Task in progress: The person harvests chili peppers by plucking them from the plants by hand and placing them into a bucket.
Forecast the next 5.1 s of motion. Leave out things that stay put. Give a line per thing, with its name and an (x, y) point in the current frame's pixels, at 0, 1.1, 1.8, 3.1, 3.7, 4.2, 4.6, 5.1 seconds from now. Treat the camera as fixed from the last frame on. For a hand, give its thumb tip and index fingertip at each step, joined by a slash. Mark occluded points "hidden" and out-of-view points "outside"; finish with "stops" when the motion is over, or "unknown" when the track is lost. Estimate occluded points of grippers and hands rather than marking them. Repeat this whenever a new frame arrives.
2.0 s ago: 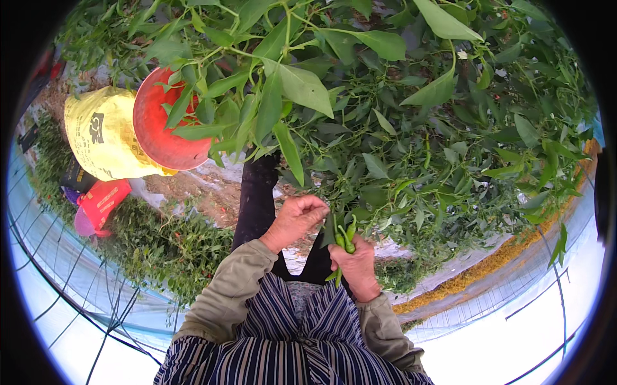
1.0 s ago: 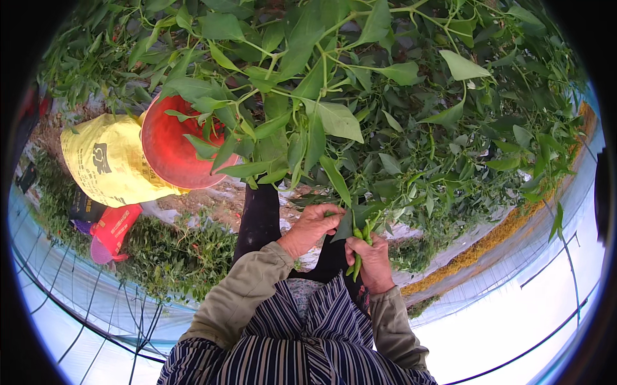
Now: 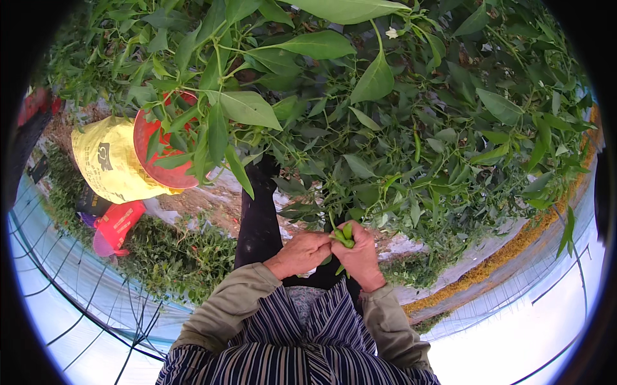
bunch of green chili peppers: (343, 237) (272, 200) hidden hidden hidden hidden hidden hidden
bunch of green chili peppers: hidden hidden hidden (392, 194) (333, 195) (307, 193) (334, 205) (348, 221)
left hand: (332, 247)/(335, 243) (164, 176)/(168, 171) (182, 180)/(180, 173) (323, 216)/(326, 208) (353, 200)/(360, 211) (323, 199)/(326, 209) (353, 214)/(355, 216) (366, 224)/(363, 226)
right hand: (334, 239)/(337, 232) (269, 203)/(275, 193) (294, 209)/(302, 196) (389, 197)/(394, 192) (365, 218)/(368, 212) (415, 145)/(420, 143) (389, 203)/(392, 203) (427, 218)/(423, 215)

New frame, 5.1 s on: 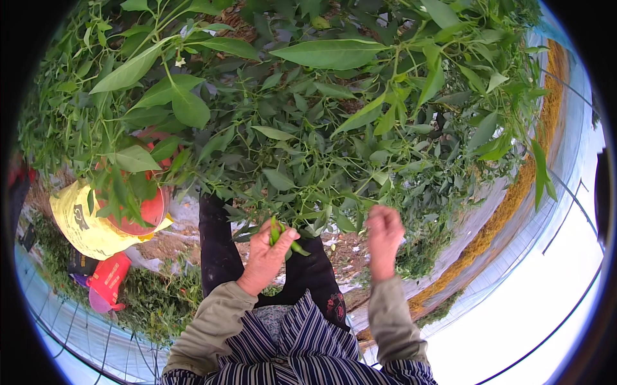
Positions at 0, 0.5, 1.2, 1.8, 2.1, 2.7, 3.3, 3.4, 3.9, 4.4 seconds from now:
bunch of green chili peppers: (276, 234) (256, 231) (241, 250) (190, 249) (246, 261) (250, 293) hidden hidden hidden hidden
leafy pepper sprig: hidden (343, 248) (272, 298) (272, 279) (254, 297) (223, 243) (270, 235) (273, 246) (269, 278) hidden
left hand: (293, 233)/(295, 236) (278, 236)/(284, 234) (261, 265)/(263, 250) (226, 258)/(218, 247) (267, 269)/(261, 258) (262, 282)/(255, 271) (125, 215)/(130, 215) (136, 217)/(141, 217) (266, 118)/(260, 91) (350, 141)/(351, 125)
right hand: (367, 210)/(366, 209) (341, 218)/(335, 208) (274, 287)/(268, 272) (266, 263)/(273, 264) (264, 271)/(264, 262) (257, 247)/(258, 243) (290, 244)/(293, 239) (291, 254)/(293, 248) (284, 279)/(282, 270) (272, 280)/(270, 272)

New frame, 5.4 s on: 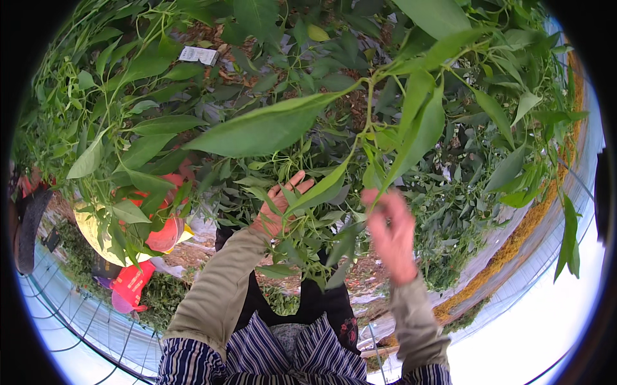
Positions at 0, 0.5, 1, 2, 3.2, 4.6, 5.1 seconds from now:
left hand: (286, 187)/(304, 176) (288, 186)/(305, 171) (302, 208)/(311, 189) (309, 221)/(318, 200) (319, 223)/(318, 209) (256, 188)/(245, 169) (359, 240)/(342, 224)
right hand: (368, 217)/(368, 194) (370, 167)/(370, 162) (381, 234)/(370, 239) (305, 249)/(309, 239) (327, 96)/(327, 94) (342, 181)/(319, 172) (357, 171)/(331, 167)

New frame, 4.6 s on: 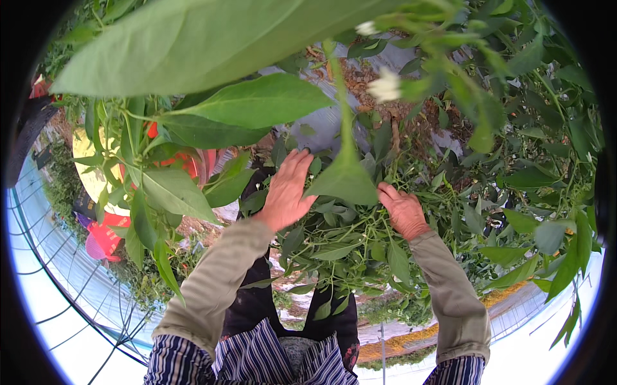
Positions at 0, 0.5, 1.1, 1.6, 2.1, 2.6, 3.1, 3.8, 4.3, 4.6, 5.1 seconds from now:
small green chili pepper: hidden hidden (362, 199) hidden hidden hidden hidden hidden hidden (472, 27) (458, 22)
left hand: (317, 190)/(310, 163) (394, 272)/(377, 249) (430, 274)/(423, 252) (371, 294)/(373, 270) (223, 252)/(226, 238) (210, 256)/(210, 238) (318, 215)/(304, 158) (495, 12)/outside (276, 47)/(274, 16) (202, 90)/(197, 56) unknown
right hand: (394, 209)/(376, 192) (416, 205)/(393, 193) (382, 196)/(372, 180) (403, 230)/(401, 226) (392, 226)/(392, 223) (382, 224)/(381, 220) (368, 260)/(360, 246) outside (485, 32)/(469, 7) (485, 33)/(467, 8) (476, 28)/(460, 3)

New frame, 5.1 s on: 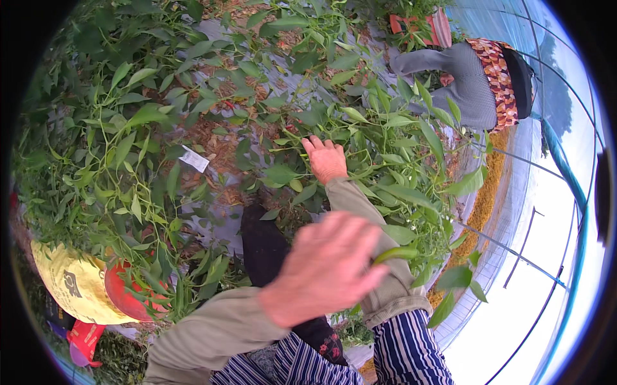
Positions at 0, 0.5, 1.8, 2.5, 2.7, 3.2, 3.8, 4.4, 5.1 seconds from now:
small green chili pepper: (305, 157) (309, 160) (306, 169) (285, 168) (235, 256) (165, 350) (195, 372) (153, 330) hidden
left hand: (364, 268)/(360, 236) (380, 287)/(374, 293) (154, 205)/(153, 201) (149, 260)/(143, 243) (138, 272)/(129, 253) (170, 351)/(155, 337) (203, 333)/(200, 326) (140, 310)/(130, 303) (170, 311)/(165, 302)
right hand: (317, 157)/(307, 139) (318, 160)/(309, 142) (315, 165)/(306, 149) (288, 168)/(277, 149) (213, 215)/(204, 206) (164, 352)/(151, 334) (195, 380)/(202, 379) (160, 341)/(147, 320) (148, 273)/(143, 269)

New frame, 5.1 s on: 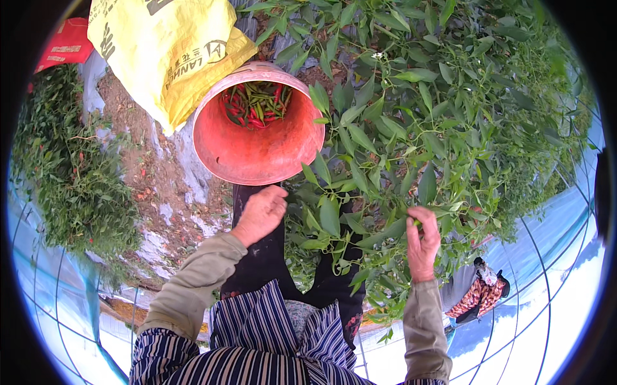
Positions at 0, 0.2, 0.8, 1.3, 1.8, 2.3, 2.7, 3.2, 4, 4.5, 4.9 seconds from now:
green chili pepper: hidden hidden hidden (378, 236) (421, 282) hidden hidden hidden hidden hidden hidden
left hand: (282, 205)/(286, 191) (333, 223)/(349, 191) (373, 269)/(383, 248) (349, 253)/(355, 228) (407, 248)/(423, 230) (406, 251)/(414, 238) (396, 246)/(409, 230) (386, 240)/(403, 218) (380, 243)/(390, 230) (393, 252)/(398, 240) (392, 255)/(402, 241)
right hand: (409, 222)/(409, 214) (420, 240)/(416, 235) (360, 154)/(364, 148) (382, 230)/(389, 222) (410, 270)/(403, 270) (324, 142)/(342, 116) (395, 133)/(402, 127) (409, 149)/(410, 138) (403, 191)/(398, 185) (358, 91)/(361, 88) (359, 169)/(362, 163)

